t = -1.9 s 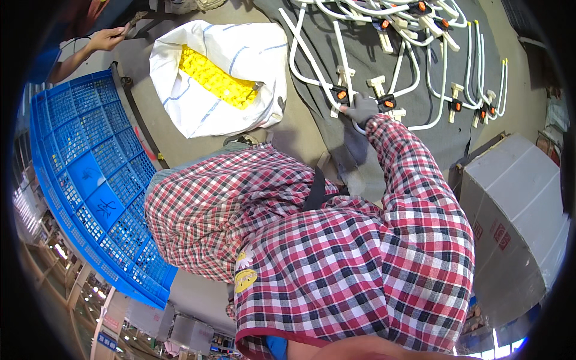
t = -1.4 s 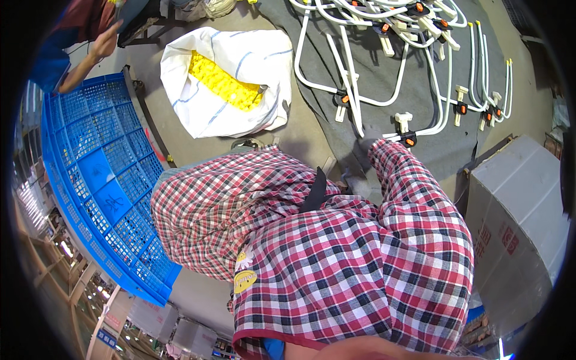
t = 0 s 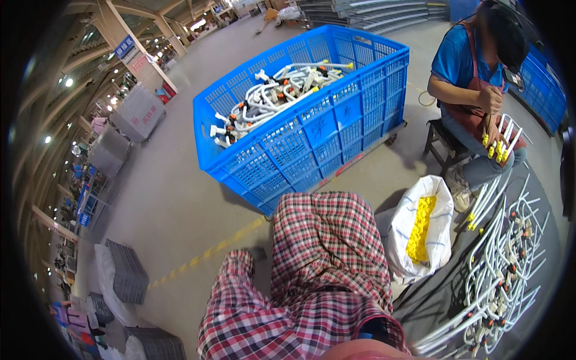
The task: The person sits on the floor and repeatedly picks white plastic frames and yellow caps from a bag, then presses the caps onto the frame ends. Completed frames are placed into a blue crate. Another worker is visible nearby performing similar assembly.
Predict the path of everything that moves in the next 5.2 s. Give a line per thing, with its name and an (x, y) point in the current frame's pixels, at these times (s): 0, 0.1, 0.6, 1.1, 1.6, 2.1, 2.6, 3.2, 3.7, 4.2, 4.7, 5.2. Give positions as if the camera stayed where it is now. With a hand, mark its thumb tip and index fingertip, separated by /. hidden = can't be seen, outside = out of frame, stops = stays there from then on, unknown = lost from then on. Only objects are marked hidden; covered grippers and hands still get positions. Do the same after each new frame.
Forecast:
bundle of white U-shaped frames: (450, 331) (451, 351) (509, 280) (515, 265) (403, 223) (296, 246) (311, 277) (340, 262) (348, 263) (366, 265) (368, 266) (361, 265)
left hand: (270, 248)/(270, 246) (264, 239)/(264, 236) (291, 202)/(287, 180) (375, 199)/(349, 143) (293, 160)/(277, 139) (242, 248)/(231, 241) (284, 273)/(285, 255) (326, 259)/(318, 245) (351, 262)/(351, 245) (366, 265)/(366, 249) (367, 264)/(367, 247) (361, 262)/(368, 241)
right hand: (465, 284)/(463, 284) (481, 285)/(479, 282) unknown

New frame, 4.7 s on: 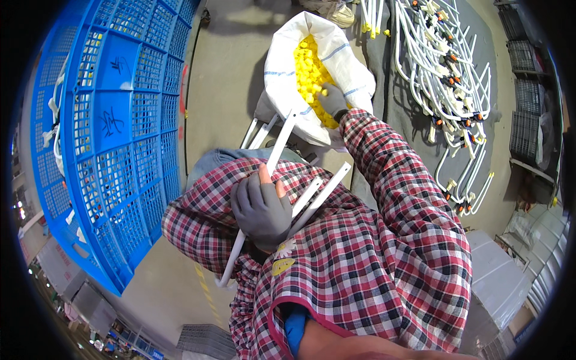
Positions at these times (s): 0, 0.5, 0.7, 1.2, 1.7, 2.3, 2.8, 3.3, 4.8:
bundle of white U-shaped frames: (275, 198) (269, 194) (268, 191) (266, 192) (268, 191) (269, 197) (268, 200) (254, 187) (262, 183)
handful of yellow caps: (324, 92) (336, 96) (334, 95) (292, 96) (306, 108) (273, 112) (303, 111) (303, 111) (293, 98)
left hand: (277, 179)/(260, 165) (273, 173)/(256, 155) (277, 167)/(259, 150) (278, 163)/(259, 146) (271, 155)/(263, 154) (277, 160)/(267, 161) (293, 203)/(285, 193) (265, 153)/(256, 148) (282, 146)/(272, 145)
right hand: (318, 96)/(320, 86) (334, 85)/(326, 84) (337, 85)/(322, 81) (291, 84)/(279, 82) (306, 102)/(292, 96) (246, 99)/(250, 114) (298, 87)/(285, 93) (290, 91)/(278, 105) (265, 94)/(269, 96)

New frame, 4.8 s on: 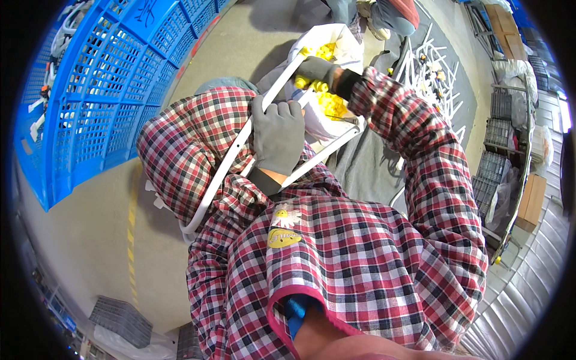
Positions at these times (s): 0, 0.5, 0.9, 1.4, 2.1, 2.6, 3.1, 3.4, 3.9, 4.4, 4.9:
bundle of white U-shaped frames: (261, 144) (264, 146) (257, 150) (246, 138) (251, 140) (259, 139) (247, 137) (243, 137) (238, 141) (244, 142) (253, 142)
handful of yellow caps: (311, 84) (296, 103) (335, 102) (327, 94) (321, 100) hidden hidden hidden hidden hidden hidden
screwdriver: hidden hidden hidden hidden hidden hidden (332, 119) (356, 120) (386, 95) (356, 94) (370, 98)
left hand: (300, 111)/(288, 108) (303, 117)/(295, 117) (287, 172)/(282, 153) (277, 143)/(272, 126) (295, 138)/(282, 134) (294, 143)/(287, 134) (275, 148)/(271, 132) (276, 142)/(269, 129) (274, 136)/(268, 127) (276, 138)/(272, 125) (284, 142)/(281, 128)
right hand: (288, 69)/(288, 74) (271, 85)/(265, 90) (337, 93)/(326, 92) (329, 85)/(326, 98) (293, 73)/(290, 98) (307, 69)/(301, 77) (330, 117)/(331, 115) (356, 120)/(359, 116) (386, 86)/(386, 87) (419, 72)/(394, 93) (436, 92)/(409, 111)

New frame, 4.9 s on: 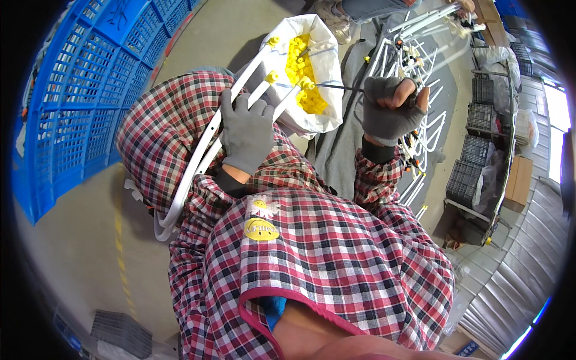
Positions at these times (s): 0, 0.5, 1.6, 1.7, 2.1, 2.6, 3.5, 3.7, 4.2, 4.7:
bundle of white U-shaped frames: (234, 126) (236, 130) (223, 123) (223, 123) (223, 122) (228, 127) (236, 115) (235, 115) (249, 132) (222, 175)
screwdriver: (358, 89) (350, 110) (340, 84) (313, 76) (309, 71) (295, 81) (314, 30) (309, 31) (318, 74) (343, 89)
left hand: (266, 127)/(264, 113) (267, 126)/(266, 115) (263, 99)/(255, 85) (257, 95)/(248, 80) (254, 94)/(251, 86) (257, 96)/(251, 90) (254, 61)/(247, 50) (255, 64)/(251, 58) (269, 96)/(265, 89) (290, 109)/(284, 102)
right hand: (429, 91)/(398, 107) (410, 133)/(378, 150) (428, 95)/(398, 116) (378, 64)/(357, 92) (372, 55)/(351, 85) (337, 63)/(307, 87) (361, 5)/(344, 26) (353, 2)/(337, 24) (360, 66)/(331, 78) (368, 74)/(356, 91)

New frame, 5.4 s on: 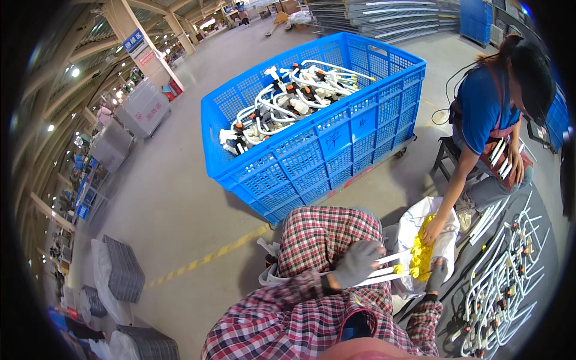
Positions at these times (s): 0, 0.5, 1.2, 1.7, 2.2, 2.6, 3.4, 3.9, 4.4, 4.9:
bundle of white U-shaped frames: (328, 274) (325, 275) (259, 216) (69, 192) (243, 273) (318, 268) (344, 261) (358, 265) (354, 263) (355, 261)
left hand: (380, 264)/(383, 251) (281, 307)/(279, 302) (212, 230)/(204, 197) (42, 95)/(53, 77) (273, 228)/(265, 222) (334, 225)/(335, 208) (341, 234)/(344, 221) (360, 254)/(366, 240) (359, 252)/(363, 239) (360, 248)/(366, 234)
right hand: (442, 257)/(436, 262) (422, 267)/(434, 254) (312, 201)/(299, 182) (225, 274)/(227, 258) (310, 310)/(298, 305) (340, 272)/(345, 260) (363, 277)/(363, 265) (400, 263)/(404, 253) (422, 259)/(415, 259) (421, 258)/(417, 262)

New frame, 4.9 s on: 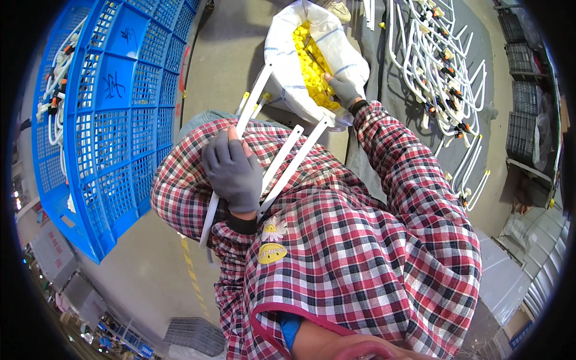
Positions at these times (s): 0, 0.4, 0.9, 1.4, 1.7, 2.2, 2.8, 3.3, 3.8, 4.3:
bundle of white U-shaped frames: (252, 162) (253, 157) (256, 151) (259, 151) (257, 157) (249, 156) (240, 153) (242, 153) (245, 150) (247, 153)
handful of yellow caps: (329, 85) (332, 88) (293, 57) (271, 51) (255, 76) (291, 65) (280, 76) (268, 83) (275, 67) (261, 99)
left hand: (242, 143)/(231, 127) (252, 130)/(236, 113) (261, 117)/(246, 100) (266, 110)/(253, 109) (262, 114)/(250, 120) (277, 156)/(265, 145) (253, 126)/(242, 110) (252, 126)/(245, 110) (263, 118)/(251, 114) (261, 122)/(258, 126)
right hand: (324, 77)/(324, 82) (327, 81)/(323, 79) (272, 43)/(283, 60) (250, 35)/(255, 49) (230, 66)/(238, 78) (296, 55)/(280, 57) (273, 82)/(268, 79) (272, 87)/(258, 83) (259, 61)/(263, 68) (243, 102)/(240, 108)

